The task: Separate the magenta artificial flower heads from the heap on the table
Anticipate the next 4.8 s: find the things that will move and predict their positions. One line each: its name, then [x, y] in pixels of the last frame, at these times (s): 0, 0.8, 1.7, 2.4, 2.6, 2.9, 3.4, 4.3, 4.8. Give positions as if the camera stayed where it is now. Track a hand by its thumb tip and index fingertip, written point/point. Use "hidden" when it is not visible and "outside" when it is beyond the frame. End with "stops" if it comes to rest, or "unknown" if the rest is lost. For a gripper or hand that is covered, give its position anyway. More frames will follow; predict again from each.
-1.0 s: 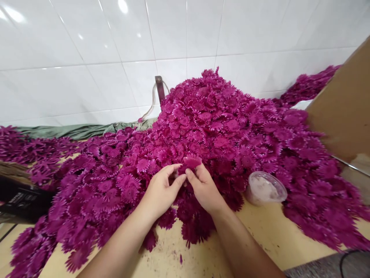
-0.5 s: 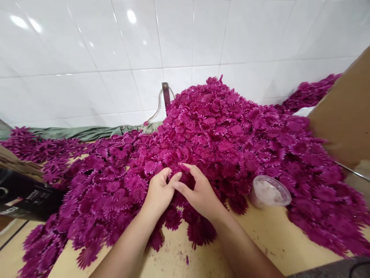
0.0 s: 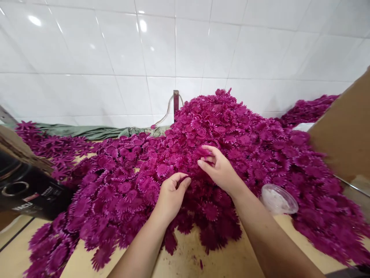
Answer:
stack of magenta flower heads: [185, 182] [188, 184] [178, 178] [172, 175] [177, 178] [181, 178] [180, 175] [182, 180] [183, 179]
left hand: [191, 179]/[190, 182] [193, 181]/[194, 180] [186, 173]/[186, 171] [180, 173]/[179, 174] [183, 174]/[182, 176] [185, 172]/[187, 171] [185, 171]/[185, 185] [176, 166]/[186, 193] [189, 181]/[189, 169]
right hand: [200, 160]/[201, 148] [200, 156]/[204, 156] [192, 161]/[201, 161] [197, 156]/[203, 160] [197, 160]/[201, 159] [202, 157]/[204, 155] [187, 169]/[186, 158] [179, 176]/[178, 178] [192, 164]/[192, 147]

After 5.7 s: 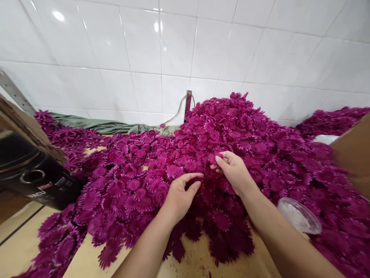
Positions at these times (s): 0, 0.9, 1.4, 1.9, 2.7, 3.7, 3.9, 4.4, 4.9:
stack of magenta flower heads: [194, 184] [192, 179] [197, 178] [195, 180] [191, 180] [193, 180] [196, 178] [194, 182] [187, 178]
magenta flower head: hidden hidden hidden hidden hidden [208, 163] [205, 172] hidden hidden
left hand: [201, 183]/[205, 176] [201, 180]/[195, 169] [202, 186]/[198, 169] [204, 181]/[201, 185] [203, 178]/[196, 185] [203, 182]/[199, 176] [202, 181]/[203, 176] [196, 171]/[189, 189] [198, 176]/[195, 178]
right hand: [212, 156]/[216, 157] [204, 164]/[204, 169] [198, 183]/[192, 178] [200, 169]/[205, 185] [221, 154]/[223, 153] [211, 167]/[214, 160] [203, 180]/[202, 162] [195, 186]/[192, 182] [221, 157]/[223, 153]

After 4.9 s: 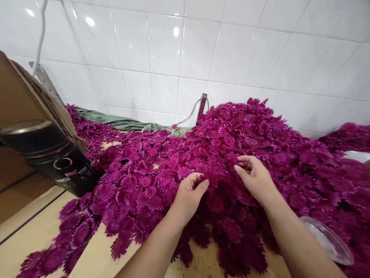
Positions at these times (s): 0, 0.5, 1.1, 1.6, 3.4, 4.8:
stack of magenta flower heads: [201, 182] [208, 184] [200, 184] [201, 178] hidden [203, 183]
left hand: [213, 181]/[209, 183] [214, 182]/[211, 187] [208, 175]/[202, 190] [207, 181]/[204, 166] unknown
right hand: [235, 164]/[237, 160] [212, 185]/[210, 181] [222, 168]/[228, 170] [215, 178]/[220, 174] [160, 149]/[159, 149] [199, 185]/[198, 186]

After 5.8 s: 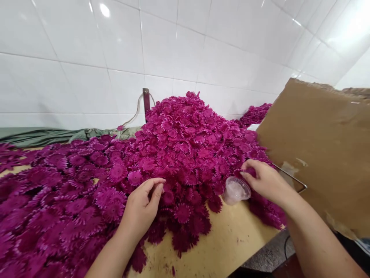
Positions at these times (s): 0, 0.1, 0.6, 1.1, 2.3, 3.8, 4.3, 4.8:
stack of magenta flower heads: [157, 189] [161, 190] [158, 186] [156, 180] [157, 183] [179, 184] [195, 184] [183, 188]
magenta flower head: [240, 171] [227, 167] hidden hidden hidden hidden hidden hidden
left hand: [164, 187]/[166, 182] [167, 187]/[169, 180] [156, 181]/[158, 189] [155, 182]/[154, 175] [161, 184]/[162, 169] [175, 179]/[179, 180] [153, 167]/[159, 156] [174, 183]/[180, 183]
right hand: [241, 174]/[240, 175] [227, 170]/[226, 170] [158, 188]/[153, 186] [160, 173]/[160, 179] [158, 172]/[164, 184] [180, 180]/[180, 188] [187, 183]/[187, 186] [180, 188]/[183, 194]

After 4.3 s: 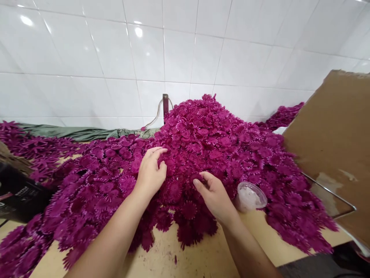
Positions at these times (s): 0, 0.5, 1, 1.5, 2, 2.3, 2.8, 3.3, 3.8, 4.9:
stack of magenta flower heads: [201, 182] [190, 185] [194, 185] [187, 186] [189, 184] [196, 195] [190, 189] [189, 189] [197, 190] [199, 200]
left hand: [164, 162]/[169, 153] [182, 179]/[187, 180] [162, 170]/[165, 154] [183, 179]/[188, 177] [184, 177]/[190, 181] [165, 156]/[167, 154] [191, 189]/[189, 194] [176, 171]/[177, 175] [173, 177]/[176, 167] [158, 159]/[159, 149]
right hand: [193, 180]/[193, 183] [186, 184]/[189, 190] [189, 186]/[188, 189] [187, 177]/[190, 193] [186, 183]/[182, 188] [189, 191]/[186, 195] [190, 182]/[196, 195] [183, 193]/[184, 199] [191, 186]/[192, 193] [195, 201]/[194, 199]

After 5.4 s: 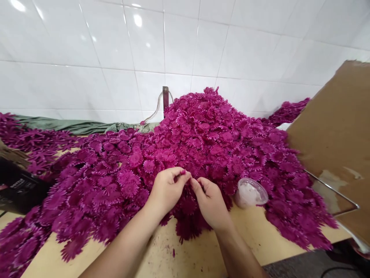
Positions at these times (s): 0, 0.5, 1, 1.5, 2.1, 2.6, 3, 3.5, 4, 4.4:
stack of magenta flower heads: [192, 184] [199, 185] [192, 182] [196, 190] [194, 187] [203, 188] [196, 183] [204, 199] [202, 180] [199, 192]
left hand: [191, 175]/[193, 182] [163, 158]/[162, 145] [185, 176]/[188, 179] [166, 163]/[170, 153] [174, 157]/[175, 159] [169, 168]/[175, 161] [188, 180]/[194, 184] [164, 151]/[163, 145] [185, 172]/[185, 165] [180, 163]/[181, 170]
right hand: [191, 179]/[196, 193] [196, 180]/[195, 184] [188, 181]/[187, 181] [190, 183]/[192, 193] [186, 189]/[185, 191] [196, 181]/[198, 191] [193, 181]/[194, 190] [199, 199]/[202, 201] [199, 184]/[198, 184] [194, 195]/[194, 201]

